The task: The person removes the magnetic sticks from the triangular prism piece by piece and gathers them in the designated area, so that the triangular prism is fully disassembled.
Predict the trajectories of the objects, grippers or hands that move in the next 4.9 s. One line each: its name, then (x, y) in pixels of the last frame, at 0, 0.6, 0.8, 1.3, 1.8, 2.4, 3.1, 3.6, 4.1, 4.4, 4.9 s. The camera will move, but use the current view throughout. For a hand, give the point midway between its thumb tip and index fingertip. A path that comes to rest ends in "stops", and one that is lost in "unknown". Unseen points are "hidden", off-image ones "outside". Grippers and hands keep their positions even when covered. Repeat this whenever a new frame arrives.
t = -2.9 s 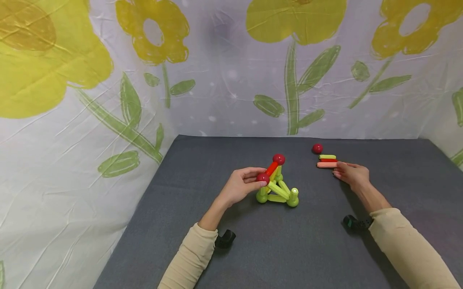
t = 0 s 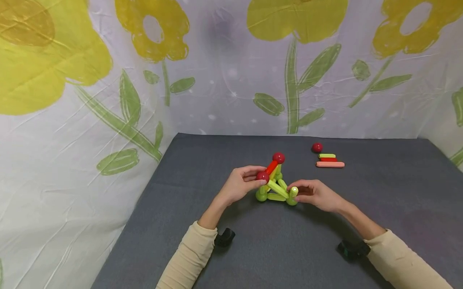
short lime green magnetic stick: (293, 193) (296, 183) (301, 179) (316, 170) (327, 169) (330, 168) stops
right hand: (284, 194) (287, 185) (290, 178) (309, 165) (323, 163) (328, 166) (331, 167) (331, 166) (326, 163) (314, 161) (290, 162)

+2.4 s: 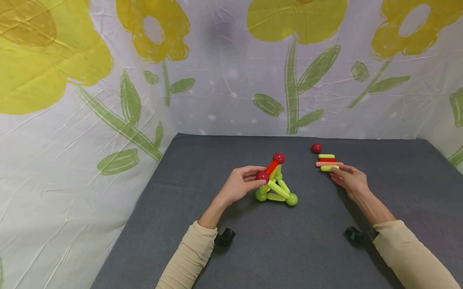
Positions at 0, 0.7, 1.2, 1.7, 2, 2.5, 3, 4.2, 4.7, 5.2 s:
red magnetic ball: (279, 159) (279, 159) (279, 159) (279, 159) (279, 159) (279, 159) (279, 159) (280, 158) (279, 158) (288, 152)
right hand: (328, 166) (330, 168) (330, 166) (325, 163) (313, 162) (290, 162) (276, 158) (272, 160) (272, 159) (282, 151)

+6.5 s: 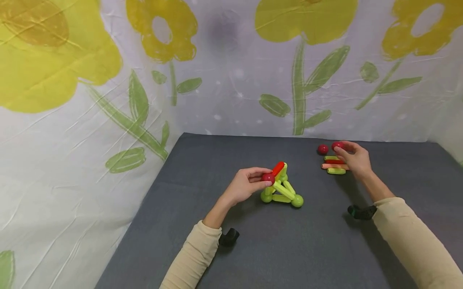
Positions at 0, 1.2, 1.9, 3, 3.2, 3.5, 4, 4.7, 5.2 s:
right hand: (329, 146) (331, 148) (327, 148) (336, 142) (335, 142) (325, 145) (304, 157) (284, 163) (278, 164)

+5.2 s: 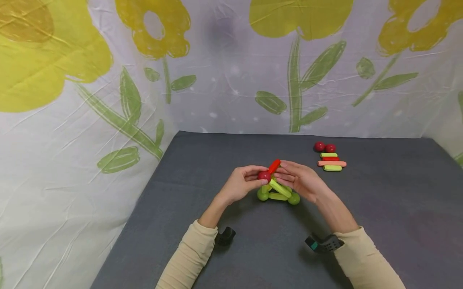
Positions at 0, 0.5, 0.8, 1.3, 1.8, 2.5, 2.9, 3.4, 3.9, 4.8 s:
short red magnetic stick: (274, 166) (274, 166) (275, 165) (276, 164) (284, 160) (314, 159) (323, 164) (332, 171) stops
right hand: (274, 162) (273, 163) (271, 163) (270, 163) (278, 157) (310, 154) (319, 160) (329, 166) (331, 171) (339, 166)

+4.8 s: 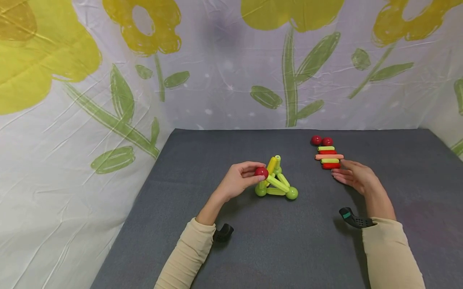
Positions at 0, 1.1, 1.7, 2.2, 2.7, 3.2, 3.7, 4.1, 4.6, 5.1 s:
right hand: (335, 160) (333, 148) (300, 151) (264, 169) (254, 175) (253, 177) (253, 176) (255, 171) stops

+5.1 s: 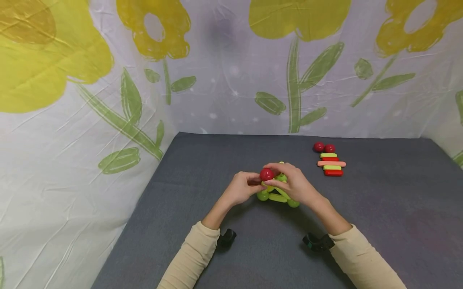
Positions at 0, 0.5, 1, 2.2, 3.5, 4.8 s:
red magnetic ball: (266, 174) (267, 174) (267, 171) (325, 144) (345, 150) (340, 149)
right hand: (259, 176) (259, 177) (260, 175) (320, 141) (336, 146) (341, 142)

